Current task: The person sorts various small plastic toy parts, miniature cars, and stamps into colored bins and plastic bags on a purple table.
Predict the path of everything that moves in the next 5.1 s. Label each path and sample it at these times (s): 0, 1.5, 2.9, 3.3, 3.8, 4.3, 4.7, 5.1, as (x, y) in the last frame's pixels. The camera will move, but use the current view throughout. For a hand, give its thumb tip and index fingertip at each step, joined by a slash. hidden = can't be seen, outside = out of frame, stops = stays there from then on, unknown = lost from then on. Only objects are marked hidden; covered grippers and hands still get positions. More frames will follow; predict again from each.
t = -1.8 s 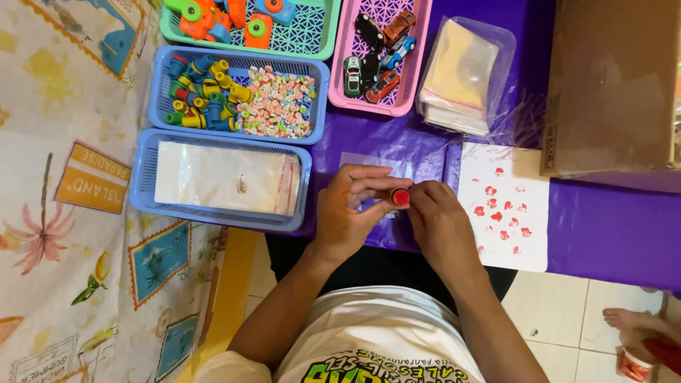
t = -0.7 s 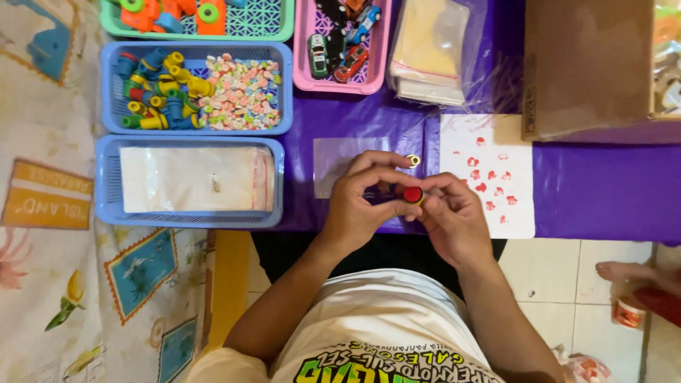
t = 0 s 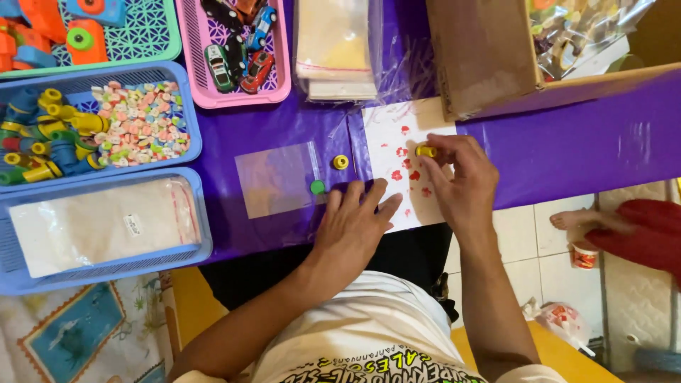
yellow toy stamp with red ink face: (426, 151) (400, 159) (334, 180) (337, 177) (334, 184) (329, 188) (329, 198) (322, 213)
green stamp cap: (317, 187) (315, 190) (308, 189) (314, 186) (324, 185) (319, 190) (319, 199) (315, 217)
left hand: (388, 221)/(399, 198) (325, 200)/(312, 179) (316, 197)/(302, 171) (321, 194)/(311, 169) (323, 194)/(315, 171) (322, 198)/(313, 177) (320, 210)/(312, 188) (322, 224)/(312, 201)
right hand: (420, 156)/(431, 138) (415, 162)/(404, 150) (344, 178)/(341, 162) (344, 180)/(344, 164) (341, 182)/(345, 167) (333, 192)/(337, 177) (333, 202)/(337, 187) (329, 206)/(328, 191)

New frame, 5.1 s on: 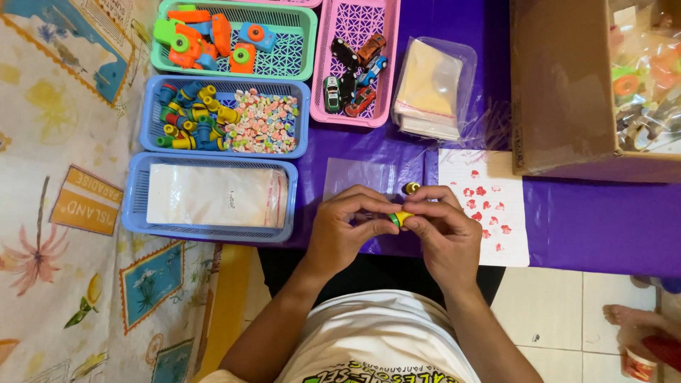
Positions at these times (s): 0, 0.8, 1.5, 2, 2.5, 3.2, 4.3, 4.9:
yellow toy stamp with red ink face: (402, 218) (403, 212) (401, 218) (400, 212) (406, 211) (392, 200) (382, 191) (378, 182)
green stamp cap: (394, 220) (398, 219) (401, 228) (400, 222) (405, 219) (393, 209) (381, 200) (375, 190)
left hand: (403, 225)/(398, 205) (398, 219)/(394, 209) (400, 226)/(396, 220) (397, 219)/(394, 215) (399, 217)/(397, 213) (376, 202)/(373, 185) (374, 202)/(381, 193) (374, 205)/(380, 195)
right hand: (408, 215)/(409, 202) (396, 225)/(409, 196) (395, 235)/(402, 196) (395, 227)/(402, 197) (402, 225)/(409, 195) (391, 215)/(393, 203) (388, 202)/(390, 185) (385, 195)/(383, 174)

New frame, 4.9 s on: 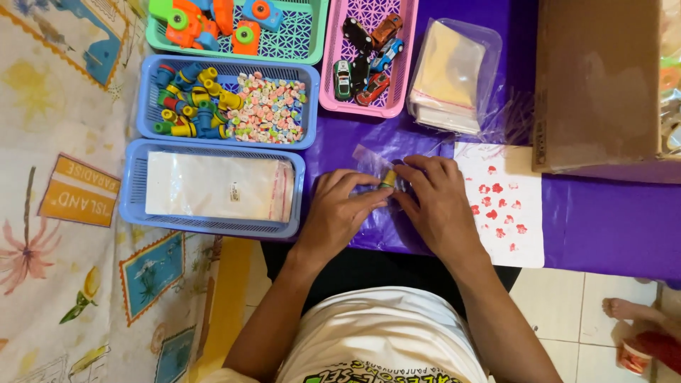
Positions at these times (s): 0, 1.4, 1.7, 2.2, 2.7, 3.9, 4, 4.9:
yellow toy stamp with red ink face: (389, 178) (387, 198) (374, 186) (373, 180) (379, 188) (357, 185) (359, 186) (376, 195)
green stamp cap: (386, 186) (387, 207) (377, 196) (382, 187) (387, 191) (368, 184) (369, 184) (387, 194)
small clear plastic bag: (379, 179) (392, 197) (399, 168) (402, 165) (400, 166) (379, 162) (386, 163) (407, 181)
left hand: (385, 202)/(392, 192) (390, 210)/(385, 174) (366, 187)/(371, 174) (368, 187)/(366, 169) (378, 193)/(380, 164) (372, 195)/(364, 163) (376, 196)/(367, 163) (395, 207)/(386, 172)
right hand: (397, 191)/(395, 169) (417, 199)/(414, 159) (452, 181)/(463, 140) (412, 182)/(419, 181) (408, 190)/(418, 188) (419, 196)/(437, 171) (419, 195)/(431, 175) (439, 178)/(439, 169)

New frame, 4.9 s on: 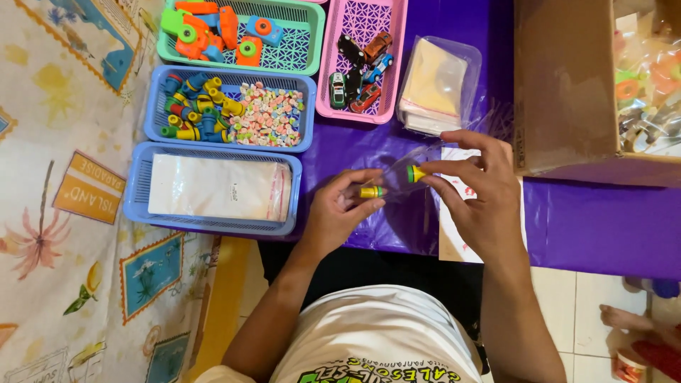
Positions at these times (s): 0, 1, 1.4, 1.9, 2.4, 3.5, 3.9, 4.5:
yellow toy stamp with red ink face: (368, 193) (365, 189) (366, 188) (363, 184) (361, 188) (355, 178) (360, 183) (356, 174)
green stamp cap: (379, 191) (377, 190) (377, 189) (375, 185) (372, 188) (368, 183) (371, 186) (367, 174)
yellow toy stamp with green base: (416, 173) (407, 188) (402, 190) (394, 184) (387, 186) (378, 184) (382, 186) (381, 179)
small clear plastic bag: (397, 179) (395, 181) (396, 178) (397, 174) (397, 168) (387, 165) stops
left hand: (386, 204)/(378, 172) (381, 199)/(376, 173) (378, 197)/(377, 176) (374, 191)/(375, 174) (377, 195)/(373, 173) (366, 180)/(367, 158) (369, 186)/(368, 159) (363, 183)/(368, 163)
right hand: (424, 171)/(424, 163) (417, 183)/(413, 178) (413, 202)/(403, 185) (410, 191)/(397, 182) (400, 198)/(395, 176) (388, 199)/(376, 171) (388, 196)/(393, 184) (391, 197)/(390, 178)

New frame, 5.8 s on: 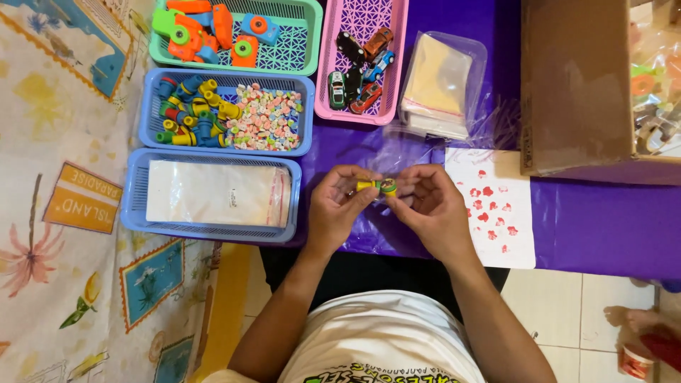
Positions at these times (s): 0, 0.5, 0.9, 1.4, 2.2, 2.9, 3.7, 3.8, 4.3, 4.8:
yellow toy stamp with red ink face: (365, 185) (365, 188) (364, 191) (364, 190) (377, 212) (379, 217) (372, 218) (372, 219) (373, 218) (375, 224)
green stamp cap: (378, 185) (380, 187) (381, 189) (383, 197) (386, 211) (388, 218) (381, 220) stops
yellow toy stamp with green base: (389, 188) (390, 186) (392, 189) (391, 190) (403, 211) (403, 221) stops
small clear plastic bag: (392, 168) (389, 175) (381, 174) (383, 172) (395, 194) (396, 198) (392, 202) stops
left hand: (377, 190)/(366, 172) (381, 189)/(378, 178) (378, 186)/(365, 167) (383, 191)/(369, 153) (381, 191)/(384, 173) (370, 185)/(377, 182) (368, 184)/(369, 179) (368, 185)/(370, 180) (371, 184)/(371, 179) (376, 188)/(378, 184)
right hand: (385, 201)/(404, 174) (394, 196)/(406, 177) (395, 197)/(408, 171) (396, 195)/(403, 174) (427, 187)/(430, 178) (427, 194)/(427, 196) (421, 205)/(421, 203) (422, 206)/(423, 203) (423, 208)/(421, 206) (419, 197)/(426, 193)

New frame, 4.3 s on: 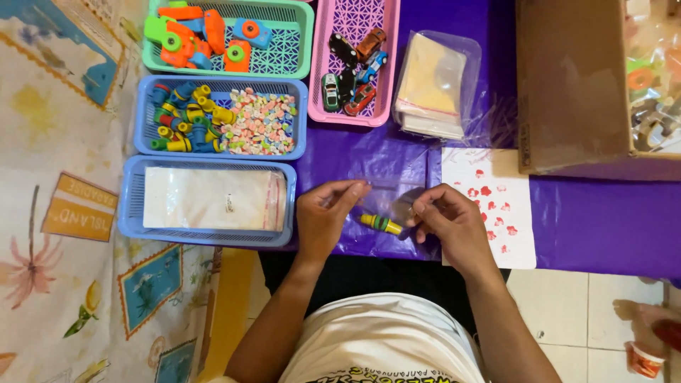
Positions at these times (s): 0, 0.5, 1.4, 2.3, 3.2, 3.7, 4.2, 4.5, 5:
left hand: (364, 185)/(364, 180) (369, 189)/(372, 185) (373, 204)/(368, 186) (361, 183)/(362, 178) (373, 195)/(375, 181) (376, 200)/(383, 187) (380, 208)/(383, 192) stops
right hand: (418, 207)/(416, 206) (414, 197)/(420, 193) (423, 194)/(426, 192) (422, 196)/(424, 193) (380, 190)/(375, 183) (384, 189)/(381, 189) (421, 177)/(422, 178) (397, 197)/(393, 194) (390, 189)/(387, 193)

